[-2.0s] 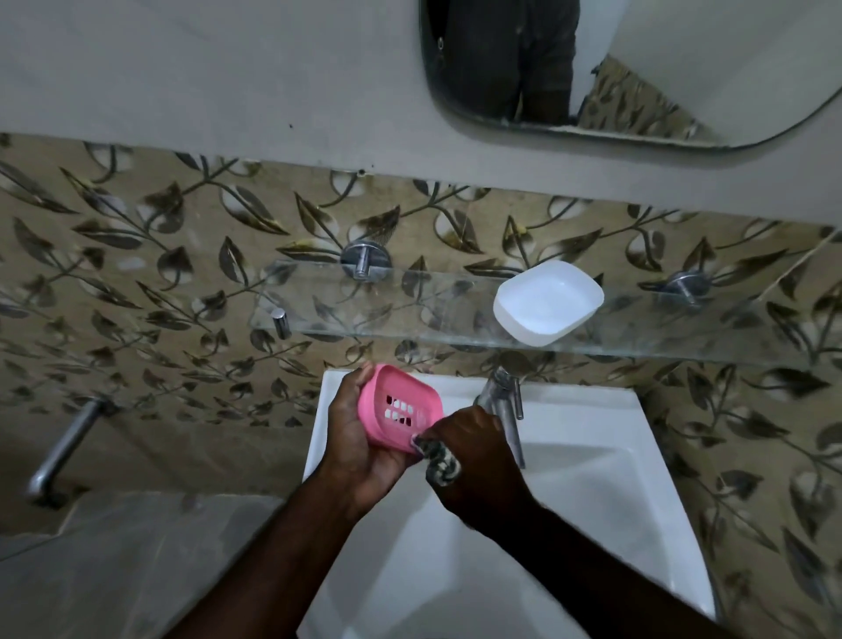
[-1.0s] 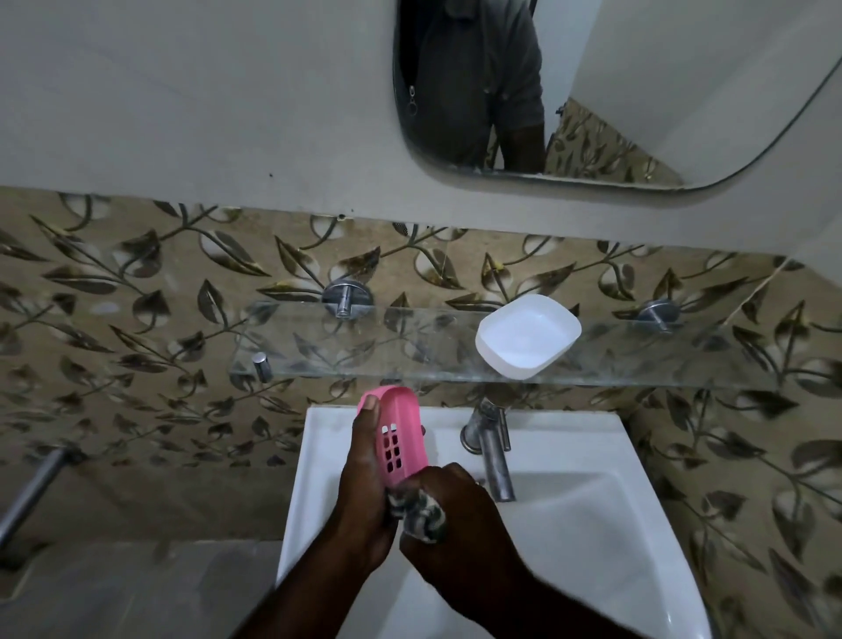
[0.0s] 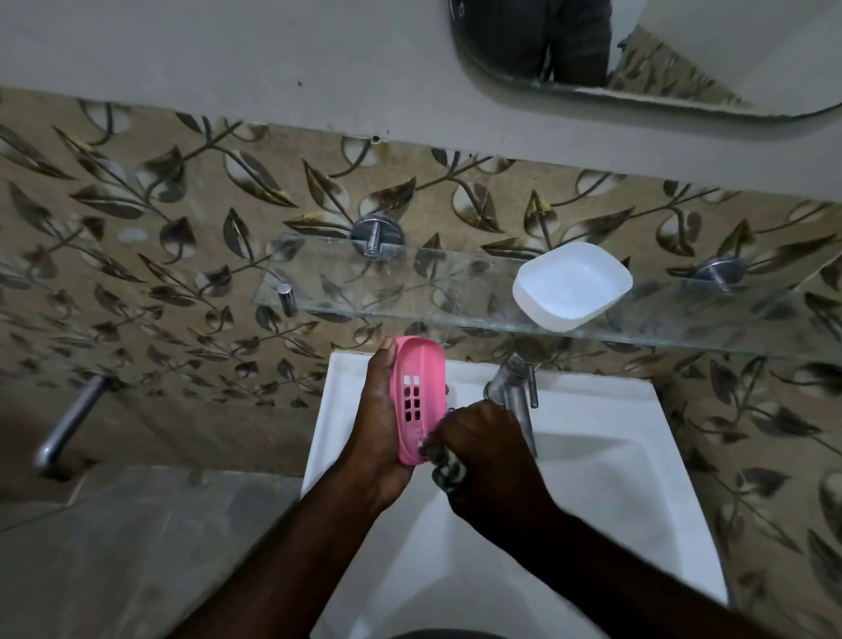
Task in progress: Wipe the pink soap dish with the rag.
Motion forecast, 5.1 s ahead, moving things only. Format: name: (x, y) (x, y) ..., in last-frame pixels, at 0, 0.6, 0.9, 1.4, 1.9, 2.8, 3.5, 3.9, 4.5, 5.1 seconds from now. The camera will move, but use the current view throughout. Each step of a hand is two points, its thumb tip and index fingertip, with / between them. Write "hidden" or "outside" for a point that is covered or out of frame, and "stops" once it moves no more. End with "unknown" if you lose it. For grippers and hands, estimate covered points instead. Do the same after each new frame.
pink soap dish: (418, 399) (423, 383) (425, 387) (422, 380) (423, 407) (443, 430) (461, 448) (475, 458) (434, 425) (429, 431)
checkered rag: (445, 464) (436, 453) (444, 449) (434, 454) (452, 476) (500, 471) (540, 479) (518, 454) (454, 474) (454, 500)
left hand: (395, 347)/(446, 372) (404, 344)/(447, 373) (404, 342)/(446, 369) (402, 334)/(445, 364) (405, 355)/(450, 380) (430, 376)/(472, 407) (437, 393)/(488, 416) (476, 394)/(518, 413) (413, 369)/(484, 414) (408, 377)/(459, 414)
right hand: (447, 468)/(442, 462) (419, 460)/(415, 443) (436, 463)/(422, 443) (424, 460)/(409, 443) (454, 475)/(434, 463) (497, 475)/(485, 456) (542, 466)/(532, 434) (504, 457)/(510, 412) (467, 505)/(430, 434) (473, 528)/(425, 488)

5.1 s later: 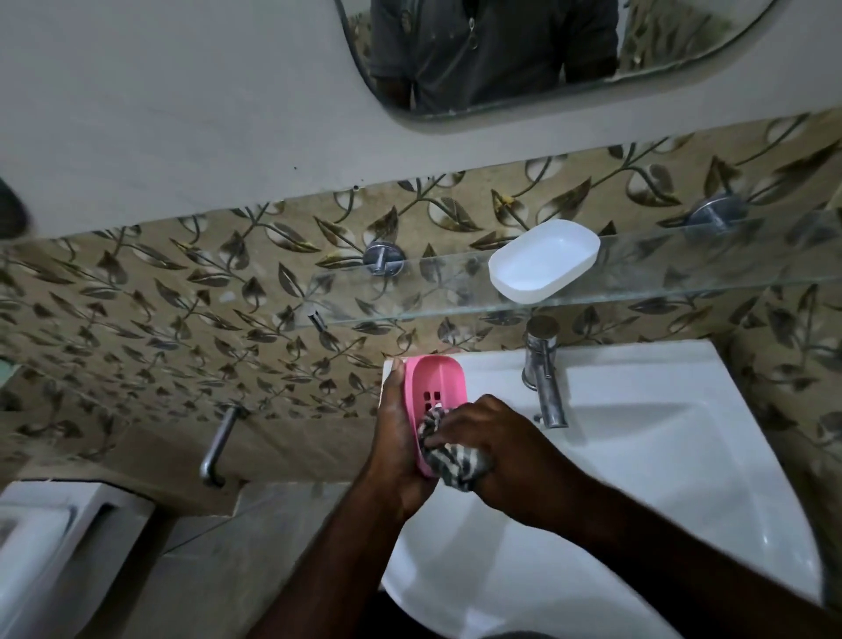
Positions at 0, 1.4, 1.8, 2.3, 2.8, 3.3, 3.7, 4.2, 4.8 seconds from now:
pink soap dish: (433, 403) (431, 386) (426, 387) (438, 395) (448, 379) (450, 383) (457, 391) (461, 420) (464, 417)
checkered rag: (451, 453) (452, 427) (521, 367) (470, 429) (472, 444) (538, 388) (483, 378) (474, 387) (485, 383)
left hand: (405, 361)/(463, 389) (399, 344)/(449, 359) (383, 352)/(447, 352) (405, 358)/(457, 361) (418, 347)/(462, 364) (408, 344)/(471, 351) (424, 344)/(483, 357) (443, 349)/(492, 362) (448, 351)/(499, 367)
right hand: (471, 475)/(425, 444) (445, 449)/(433, 435) (520, 351)/(506, 339) (468, 447)/(467, 415) (456, 425)/(448, 416) (520, 376)/(515, 360) (478, 394)/(480, 376) (464, 399)/(454, 369) (473, 387)/(466, 366)

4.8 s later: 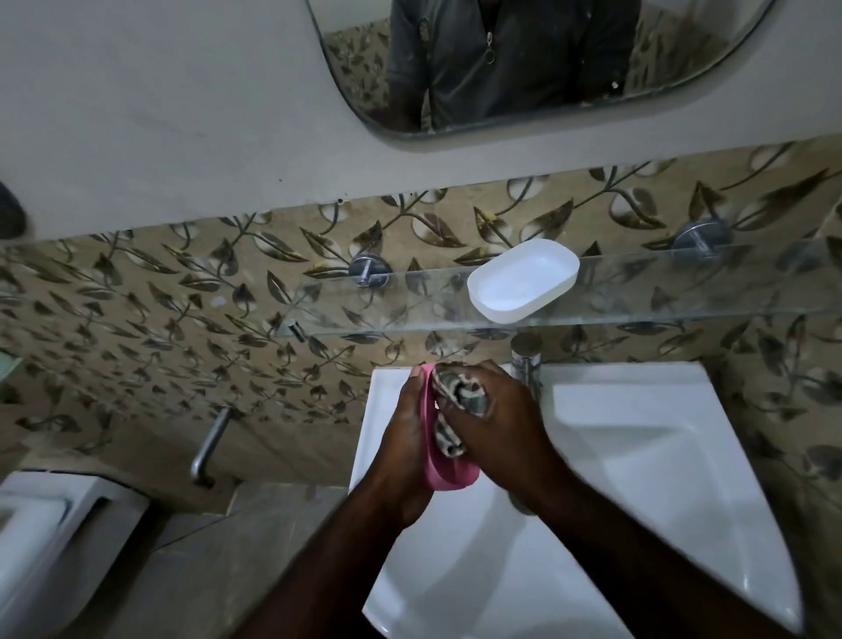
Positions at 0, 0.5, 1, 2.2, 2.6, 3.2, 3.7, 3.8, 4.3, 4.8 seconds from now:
pink soap dish: (435, 435) (434, 438) (428, 395) (436, 415) (421, 430) (431, 425) (413, 426) (412, 426) (409, 415) (421, 414)
checkered rag: (457, 402) (444, 409) (451, 463) (456, 361) (475, 429) (495, 433) (469, 414) (467, 409) (458, 389) (419, 368)
left hand: (423, 368)/(474, 385) (413, 364)/(466, 383) (412, 364)/(441, 390) (426, 354)/(450, 359) (431, 393)/(405, 357) (420, 375)/(427, 396) (386, 386)/(437, 398) (382, 389)/(433, 398) (387, 377)/(435, 387) (413, 364)/(454, 373)
right hand: (444, 406)/(439, 384) (460, 415)/(431, 391) (436, 462)/(450, 470) (449, 359)/(451, 340) (472, 414)/(466, 403) (477, 396)/(473, 405) (448, 388)/(450, 383) (451, 388)/(452, 380) (449, 388)/(448, 362) (409, 371)/(412, 353)

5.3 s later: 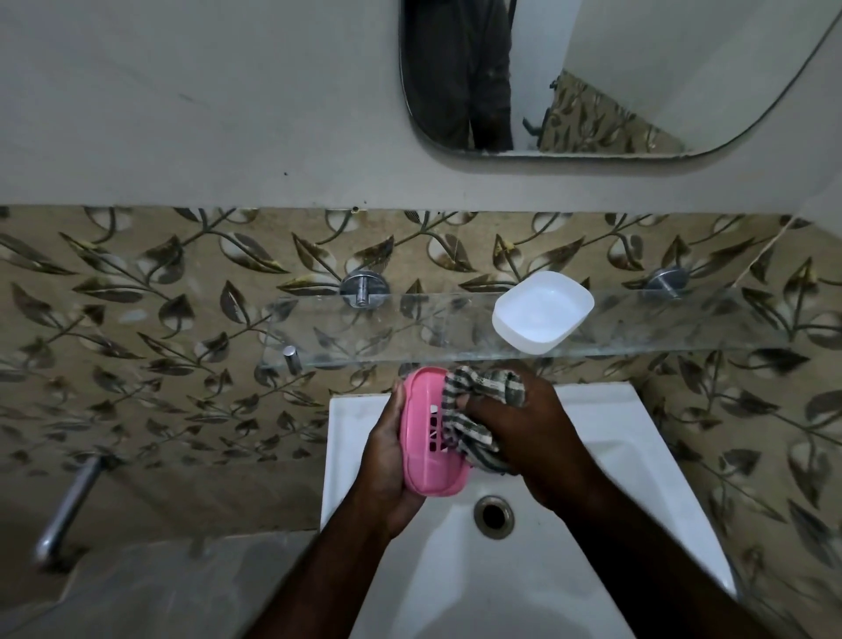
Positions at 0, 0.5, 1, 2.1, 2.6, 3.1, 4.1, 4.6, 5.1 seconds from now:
pink soap dish: (433, 432) (436, 460) (424, 462) (422, 452) (422, 449) (420, 452) (435, 466) (444, 473) (441, 469)
checkered rag: (475, 412) (452, 410) (435, 427) (453, 410) (460, 415) (456, 438) (467, 442) (476, 461) (474, 447)
left hand: (404, 387)/(452, 391) (421, 401)/(457, 410) (416, 407)/(454, 416) (402, 405)/(438, 410) (411, 399)/(440, 410) (412, 404)/(434, 412) (426, 405)/(451, 419) (445, 418)/(465, 420) (442, 416)/(460, 418)
right hand: (460, 400)/(456, 387) (440, 422)/(434, 399) (430, 437)/(430, 419) (433, 409)/(454, 412) (440, 405)/(463, 411) (443, 434)/(458, 433) (455, 422)/(474, 432) (469, 438)/(483, 457) (464, 429)/(483, 442)

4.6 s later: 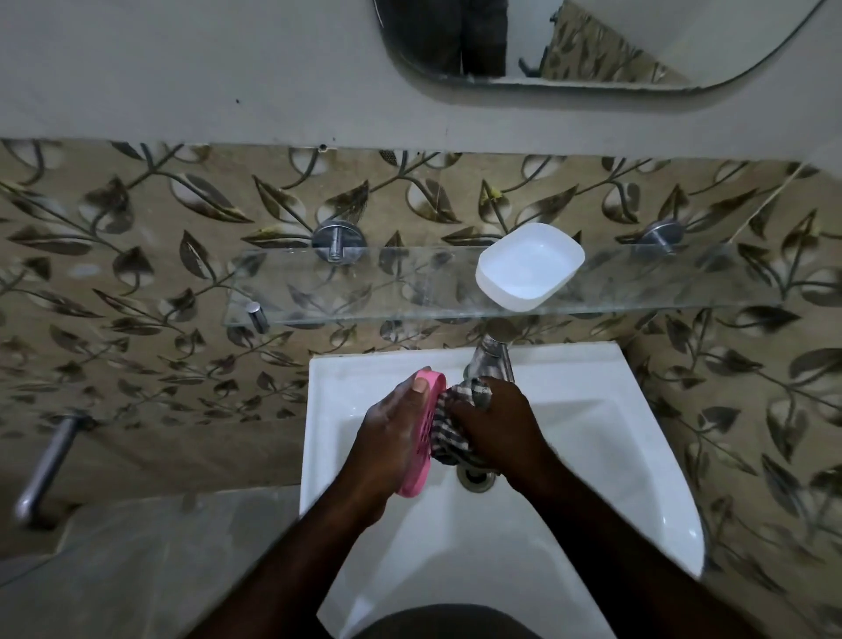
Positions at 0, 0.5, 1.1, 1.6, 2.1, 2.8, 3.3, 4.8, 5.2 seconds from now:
pink soap dish: (422, 433) (420, 430) (410, 414) (400, 408) (398, 388) (409, 367) (402, 375) (394, 398) (406, 430)
checkered rag: (457, 422) (454, 408) (488, 417) (434, 432) (411, 457) (406, 412) (403, 453) (419, 457) (425, 385)
left hand: (423, 379)/(445, 380) (420, 376)/(440, 379) (394, 376)/(427, 386) (386, 368)/(412, 377) (370, 351)/(418, 360) (393, 356)/(439, 378) (385, 347)/(415, 360) (374, 360)/(413, 372) (397, 375)/(428, 384)
right hand: (450, 398)/(463, 417) (445, 390)/(464, 402) (480, 401)/(473, 389) (426, 425)/(436, 437) (405, 458)/(399, 449) (394, 421)/(394, 403) (401, 476)/(396, 458) (413, 476)/(409, 465) (411, 372)/(418, 370)

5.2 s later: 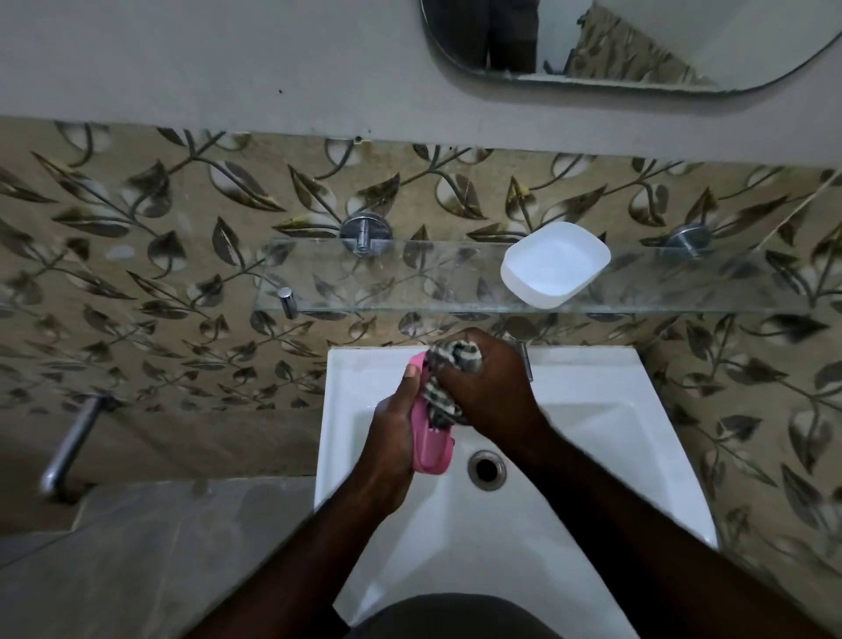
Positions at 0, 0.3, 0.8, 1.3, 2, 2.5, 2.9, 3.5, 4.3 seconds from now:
pink soap dish: (426, 422) (429, 411) (431, 416) (414, 388) (424, 402) (417, 400) (415, 389) (435, 363) (408, 399)
checkered rag: (447, 377) (461, 396) (479, 384) (472, 394) (464, 380) (448, 386) (449, 383) (415, 424) (441, 394)
left hand: (419, 367)/(448, 377) (417, 367)/(449, 377) (452, 395)/(464, 395) (423, 408)/(427, 392) (431, 412)/(434, 411) (426, 401)/(430, 412) (421, 387)/(415, 409) (422, 402)/(439, 411) (420, 403)/(431, 400)
right hand: (434, 364)/(442, 362) (450, 379)/(468, 389) (471, 361)/(465, 357) (462, 386)/(460, 371) (468, 398)/(452, 364) (454, 400)/(440, 355) (454, 396)/(440, 352) (435, 434)/(408, 388) (449, 401)/(435, 354)

